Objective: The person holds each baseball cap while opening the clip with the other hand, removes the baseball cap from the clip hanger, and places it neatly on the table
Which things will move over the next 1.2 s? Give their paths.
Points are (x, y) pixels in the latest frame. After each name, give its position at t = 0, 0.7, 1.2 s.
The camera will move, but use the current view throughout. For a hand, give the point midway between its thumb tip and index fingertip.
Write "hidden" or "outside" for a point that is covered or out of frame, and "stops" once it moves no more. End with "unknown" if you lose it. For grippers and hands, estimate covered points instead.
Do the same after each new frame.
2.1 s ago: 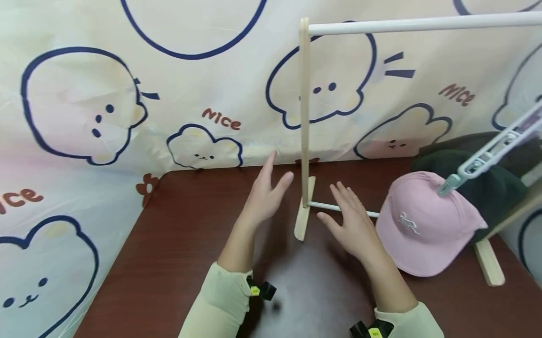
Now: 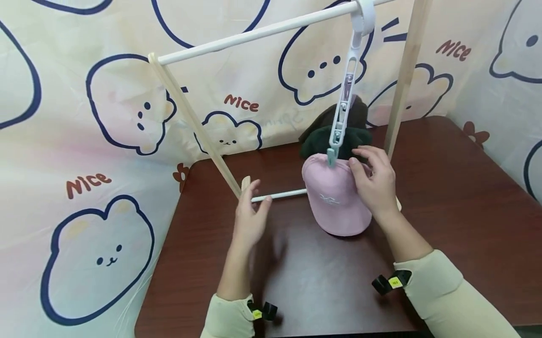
pink baseball cap: (336, 195) (327, 189) (320, 185)
left hand: (258, 187) (303, 163) (308, 149)
right hand: (348, 155) (346, 167) (323, 146)

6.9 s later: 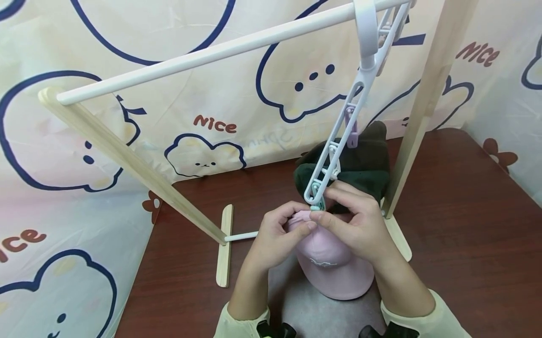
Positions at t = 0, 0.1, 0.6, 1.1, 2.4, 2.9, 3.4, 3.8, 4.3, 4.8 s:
white clip hanger: (362, 80) (362, 80) (363, 79) (358, 80) (362, 79) (375, 76) stops
pink baseball cap: (328, 253) (328, 254) (326, 254) (325, 254) (323, 264) (318, 263) (317, 262) (307, 258) (307, 256) (308, 252)
left hand: (309, 220) (309, 220) (307, 220) (306, 219) (306, 222) (307, 222) (306, 220) (289, 212) stops

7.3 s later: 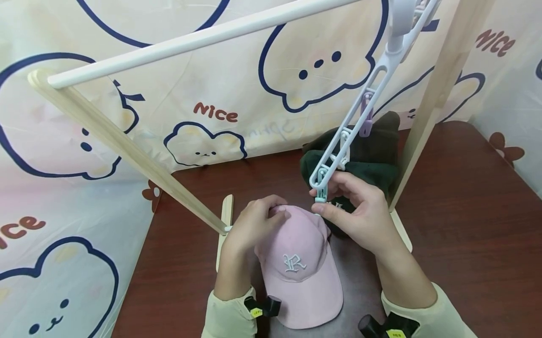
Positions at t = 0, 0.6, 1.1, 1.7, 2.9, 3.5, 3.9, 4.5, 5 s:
white clip hanger: (387, 62) (385, 63) (383, 66) (383, 65) (383, 67) (381, 67) (382, 77) stops
left hand: (284, 211) (288, 190) (287, 186) (292, 190) (299, 193) (305, 198) (306, 205) (325, 223) (309, 213)
right hand: (312, 196) (312, 195) (312, 194) (312, 194) (310, 192) (311, 191) (337, 193) (398, 232) (387, 223)

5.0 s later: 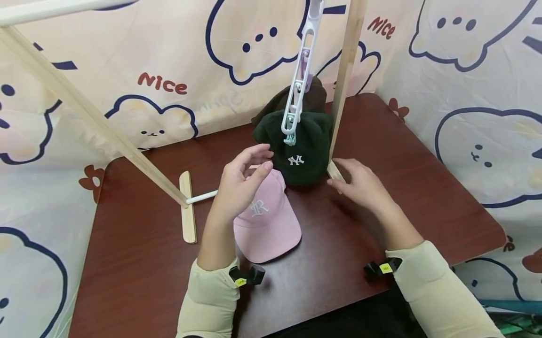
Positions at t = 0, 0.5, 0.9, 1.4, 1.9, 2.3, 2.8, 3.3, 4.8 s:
white clip hanger: (308, 39) (308, 39) (308, 40) (306, 35) (307, 35) (322, 35) (325, 31) (330, 31) (319, 33)
dark green baseball cap: (296, 147) (296, 147) (296, 147) (296, 147) (305, 159) (318, 168) (324, 162) (326, 167) (310, 198)
left hand: (265, 156) (266, 138) (280, 132) (301, 169) (296, 143) (294, 135) (304, 119) (298, 120) (297, 159)
right hand: (325, 170) (313, 131) (291, 110) (280, 107) (280, 107) (288, 101) (293, 102) stops

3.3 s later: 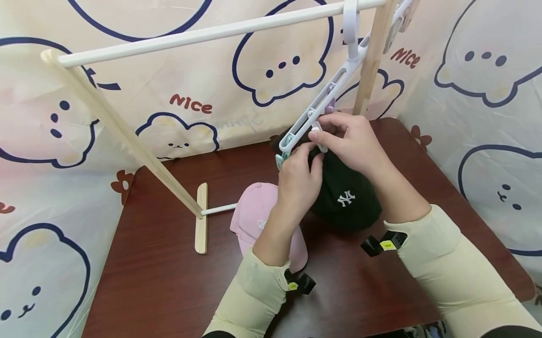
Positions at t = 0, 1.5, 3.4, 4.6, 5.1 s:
white clip hanger: (349, 68) (340, 69) (334, 72) (339, 68) (333, 71)
dark green baseball cap: (340, 190) (323, 220) (152, 193) stops
dark brown baseball cap: (292, 141) (292, 141) (292, 141) (308, 159) (323, 172)
left hand: (314, 147) (310, 183) (135, 212) (268, 149) (299, 127)
right hand: (306, 130) (309, 131) (299, 134) (298, 106) (297, 114)

